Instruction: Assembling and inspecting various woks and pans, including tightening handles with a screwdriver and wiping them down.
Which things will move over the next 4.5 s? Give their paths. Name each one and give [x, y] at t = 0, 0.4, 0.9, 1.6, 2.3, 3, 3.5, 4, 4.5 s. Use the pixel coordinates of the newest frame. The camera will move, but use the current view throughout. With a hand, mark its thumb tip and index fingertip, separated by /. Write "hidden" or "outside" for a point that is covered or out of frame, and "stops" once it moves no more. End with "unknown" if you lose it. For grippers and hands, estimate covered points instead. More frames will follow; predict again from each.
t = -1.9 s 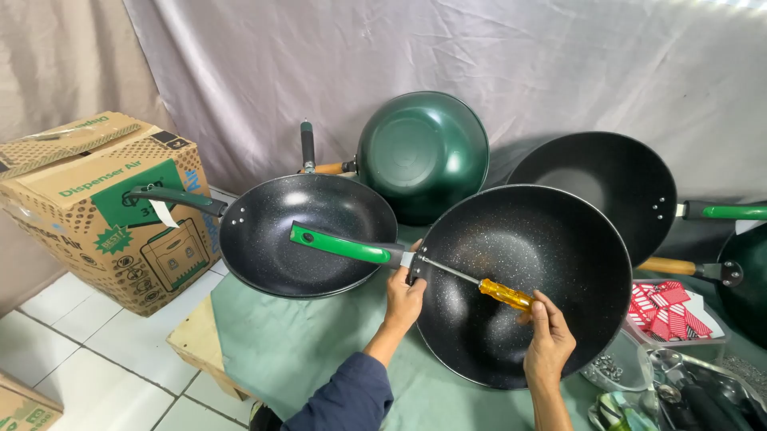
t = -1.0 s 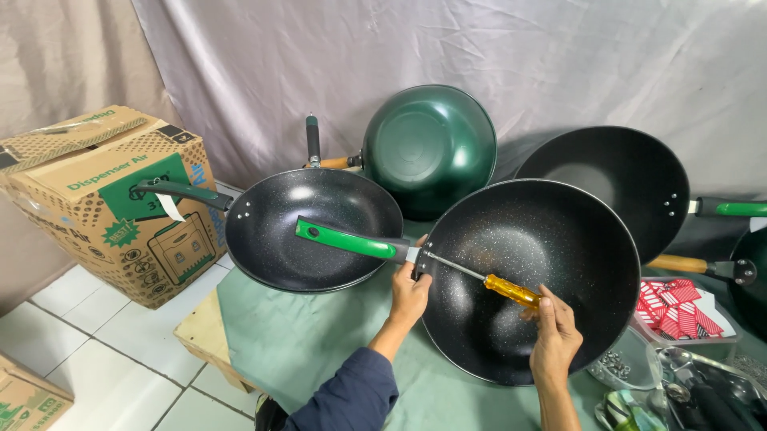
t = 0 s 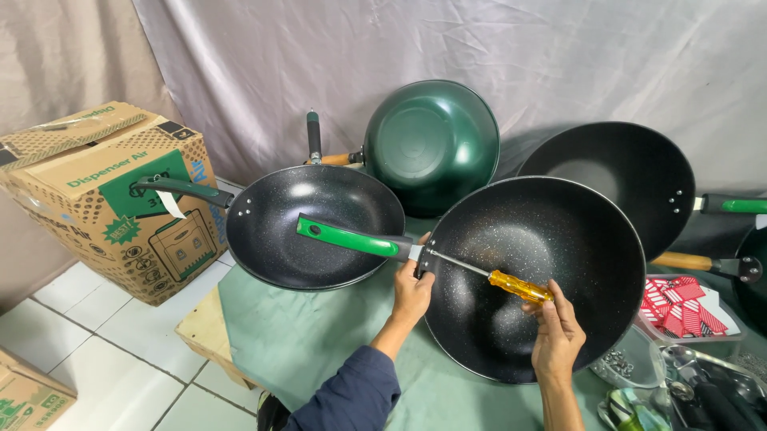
left hand: [426, 277]/[429, 236] [427, 276]/[429, 237] [424, 255]/[426, 235] [421, 254]/[424, 236] [416, 254]/[425, 238] stops

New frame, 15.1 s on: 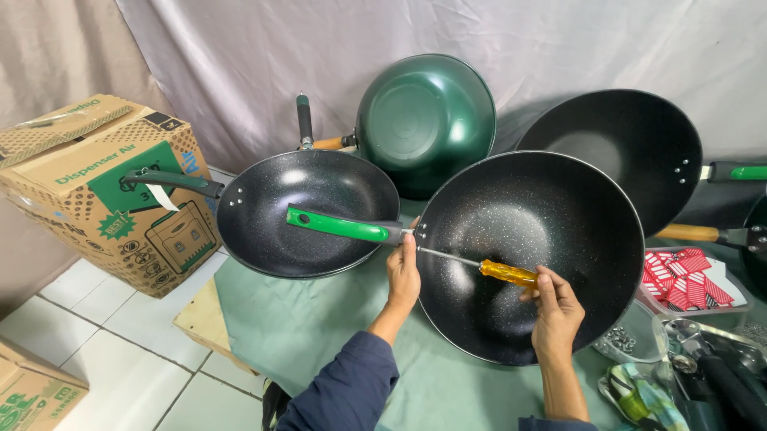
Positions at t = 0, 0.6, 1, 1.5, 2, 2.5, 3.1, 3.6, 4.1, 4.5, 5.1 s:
left hand: [408, 237]/[417, 222] [408, 236]/[417, 219] [408, 236]/[417, 219] [408, 237]/[418, 220] [408, 237]/[419, 220] [408, 237]/[418, 220] [408, 236]/[418, 220] [407, 236]/[417, 220] [407, 237]/[421, 255] [408, 236]/[416, 220] [408, 235]/[418, 219]

